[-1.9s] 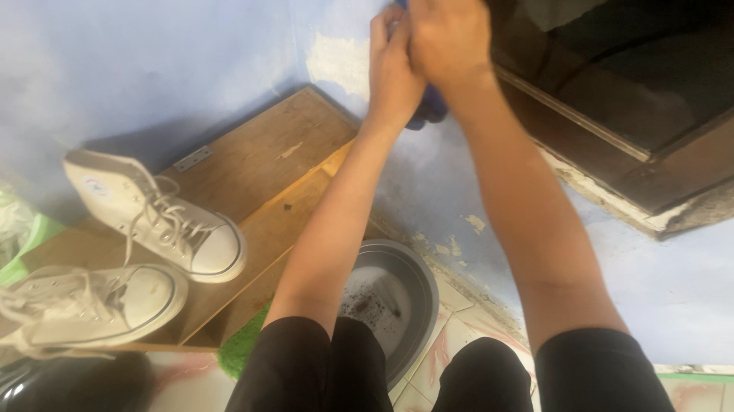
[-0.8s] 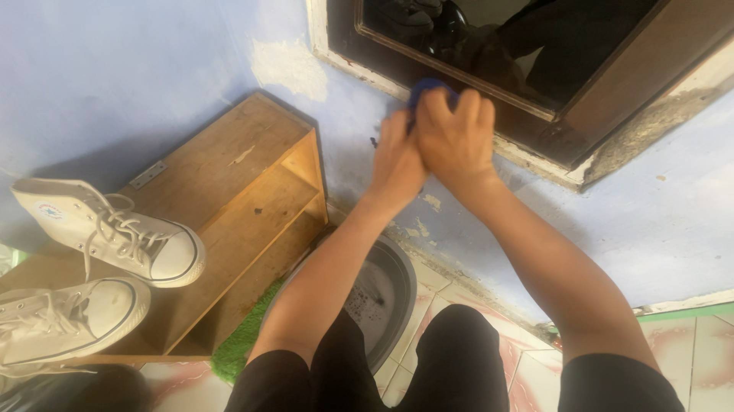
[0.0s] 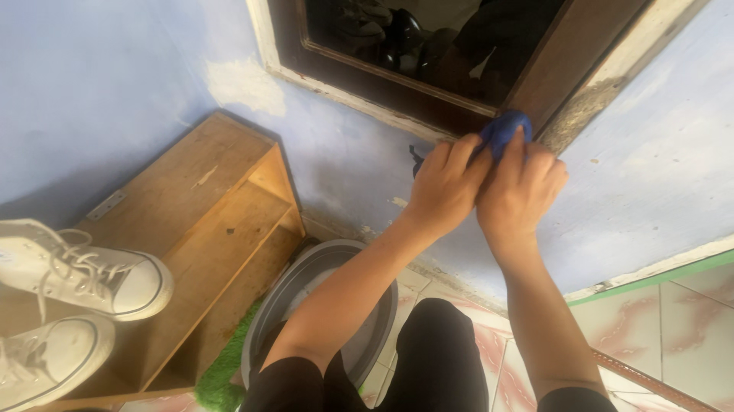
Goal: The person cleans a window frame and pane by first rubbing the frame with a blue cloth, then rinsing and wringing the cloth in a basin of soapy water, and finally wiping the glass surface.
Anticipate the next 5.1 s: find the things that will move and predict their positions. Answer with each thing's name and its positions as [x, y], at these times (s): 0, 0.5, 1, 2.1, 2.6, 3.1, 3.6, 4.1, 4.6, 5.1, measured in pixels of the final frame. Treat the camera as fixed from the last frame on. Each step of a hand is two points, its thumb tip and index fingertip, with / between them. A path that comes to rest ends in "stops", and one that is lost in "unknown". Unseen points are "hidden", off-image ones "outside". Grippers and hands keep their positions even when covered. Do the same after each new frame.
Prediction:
blue cloth: [500, 133] [505, 135] [488, 146] [306, 64] [355, 171] [358, 244] [351, 294] [347, 318] [337, 306] [331, 302]
left hand: [475, 172]/[486, 157] [477, 167]/[491, 148] [472, 176]/[473, 170] [320, 63]/[310, 46] [342, 163]/[331, 142] [362, 261]/[349, 245] [334, 273]/[323, 292] [312, 324]/[314, 328] [310, 300]/[320, 294] [294, 299]/[317, 288]
right hand: [506, 158]/[520, 129] [507, 157]/[523, 130] [488, 167]/[498, 141] [305, 45]/[309, 39] [377, 154]/[359, 142] [377, 210]/[376, 210] [347, 273]/[346, 274] [339, 273]/[340, 285] [329, 299]/[320, 281] [318, 282]/[323, 273]

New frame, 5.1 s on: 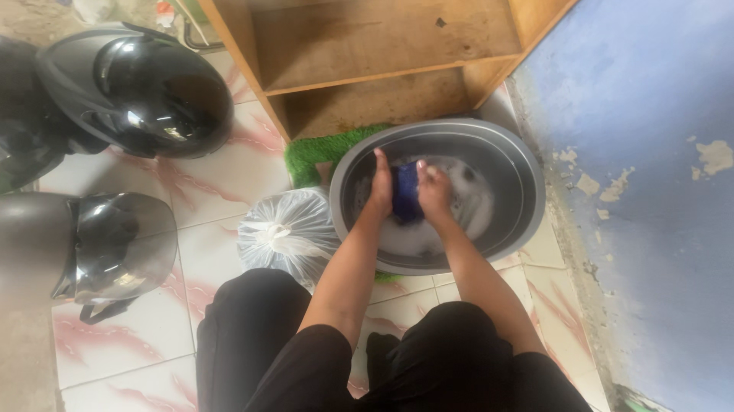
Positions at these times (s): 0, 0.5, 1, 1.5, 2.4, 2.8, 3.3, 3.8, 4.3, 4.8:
blue cloth: [406, 191] [411, 211] [410, 197] [410, 209] [404, 214] [406, 203] [416, 207] [446, 179] [441, 192] [431, 224]
left hand: [387, 155]/[406, 172] [405, 174]/[397, 175] [397, 164]/[407, 173] [406, 164]/[411, 174] [400, 192]/[391, 183] [395, 181]/[390, 172] [414, 193]/[402, 180] [442, 195]/[437, 181] [441, 195]/[443, 171] [425, 197]/[459, 194]
right hand: [419, 164]/[428, 165] [437, 178]/[429, 184] [415, 162]/[415, 157] [416, 165]/[415, 173] [428, 170]/[416, 176] [411, 192]/[414, 183] [422, 194]/[433, 186] [451, 173]/[464, 167] [414, 226]/[427, 186] [427, 215]/[420, 203]

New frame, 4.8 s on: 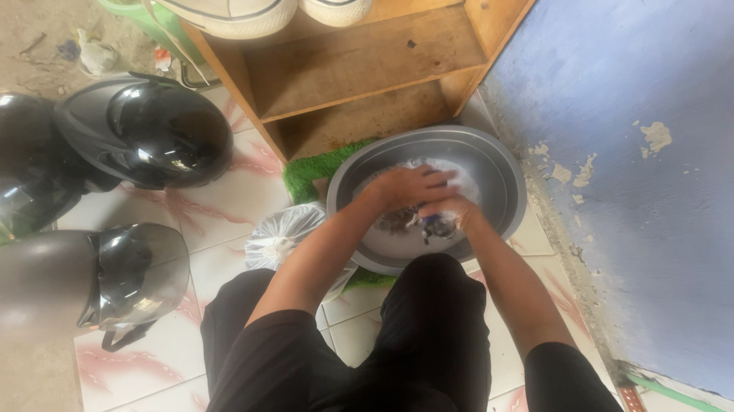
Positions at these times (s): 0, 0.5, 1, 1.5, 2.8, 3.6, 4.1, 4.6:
blue cloth: [431, 216] [424, 196] [425, 195] [436, 218] [418, 203] [433, 174] [434, 202] [430, 171]
left hand: [422, 191]/[454, 184] [409, 205]/[406, 195] [423, 186]/[409, 194] [427, 207]/[460, 191] [413, 201]/[414, 190] [420, 194]/[423, 148] [430, 194]/[435, 185] [438, 179]/[432, 170]
right hand: [427, 209]/[419, 199] [422, 213]/[427, 192] [441, 178]/[417, 186] [418, 219]/[417, 210] [418, 217]/[422, 209] [431, 191]/[439, 173] [424, 222]/[426, 207] [442, 174]/[441, 161]

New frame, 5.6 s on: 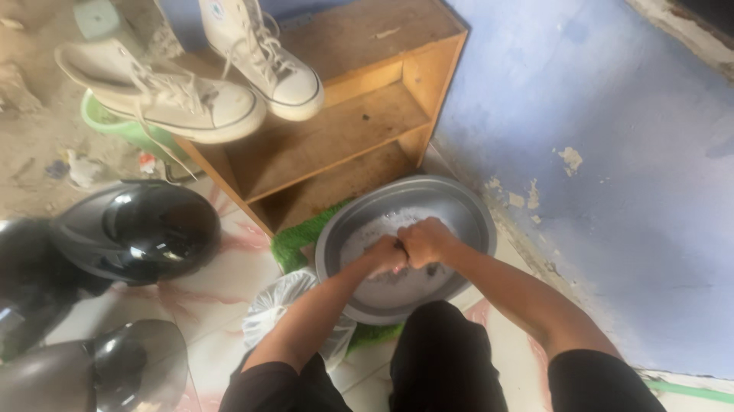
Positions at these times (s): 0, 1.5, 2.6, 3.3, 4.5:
blue cloth: [403, 247] outside outside outside outside
left hand: [402, 263]/[402, 267] outside/[632, 32] outside/[551, 41] [496, 8]/[535, 57] outside
right hand: [410, 258]/[408, 241] outside outside outside outside

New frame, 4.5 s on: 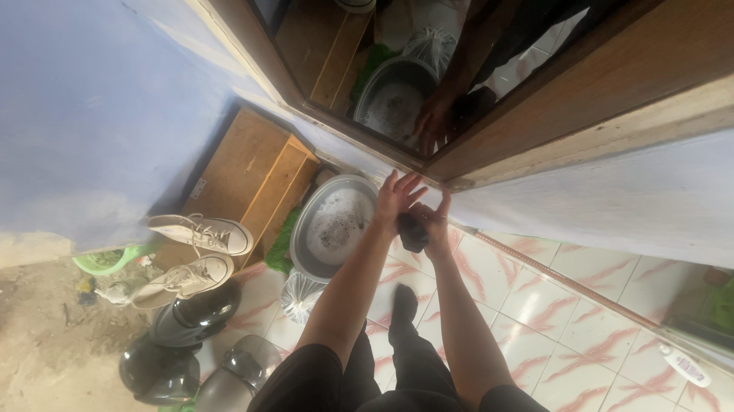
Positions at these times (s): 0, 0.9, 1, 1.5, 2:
blue cloth: [413, 231] [407, 230] [405, 235] [373, 220] [162, 104]
left hand: [393, 172]/[415, 174] [395, 174]/[416, 174] [392, 176]/[414, 177] [359, 205]/[364, 192] [130, 112]/outside
right hand: [416, 213]/[441, 187] [409, 212]/[438, 187] [411, 217]/[436, 188] [364, 239]/[377, 207] [306, 227]/[213, 160]

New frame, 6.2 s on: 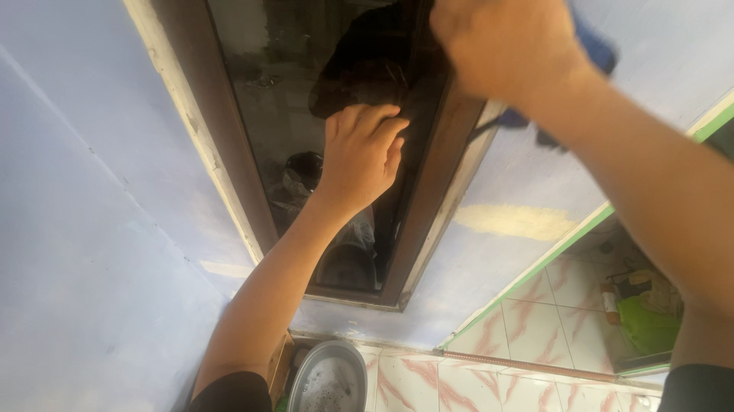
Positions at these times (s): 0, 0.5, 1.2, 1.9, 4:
blue cloth: [562, 80] [475, 180] [405, 240] [378, 233] hidden
left hand: [398, 139]/[404, 122] [377, 172]/[382, 162] [367, 227]/[365, 223] [371, 186]/[352, 180] unknown
right hand: [458, 50]/[454, 34] [409, 167]/[409, 154] [404, 232]/[397, 211] [402, 207]/[420, 195] [503, 94]/[523, 76]

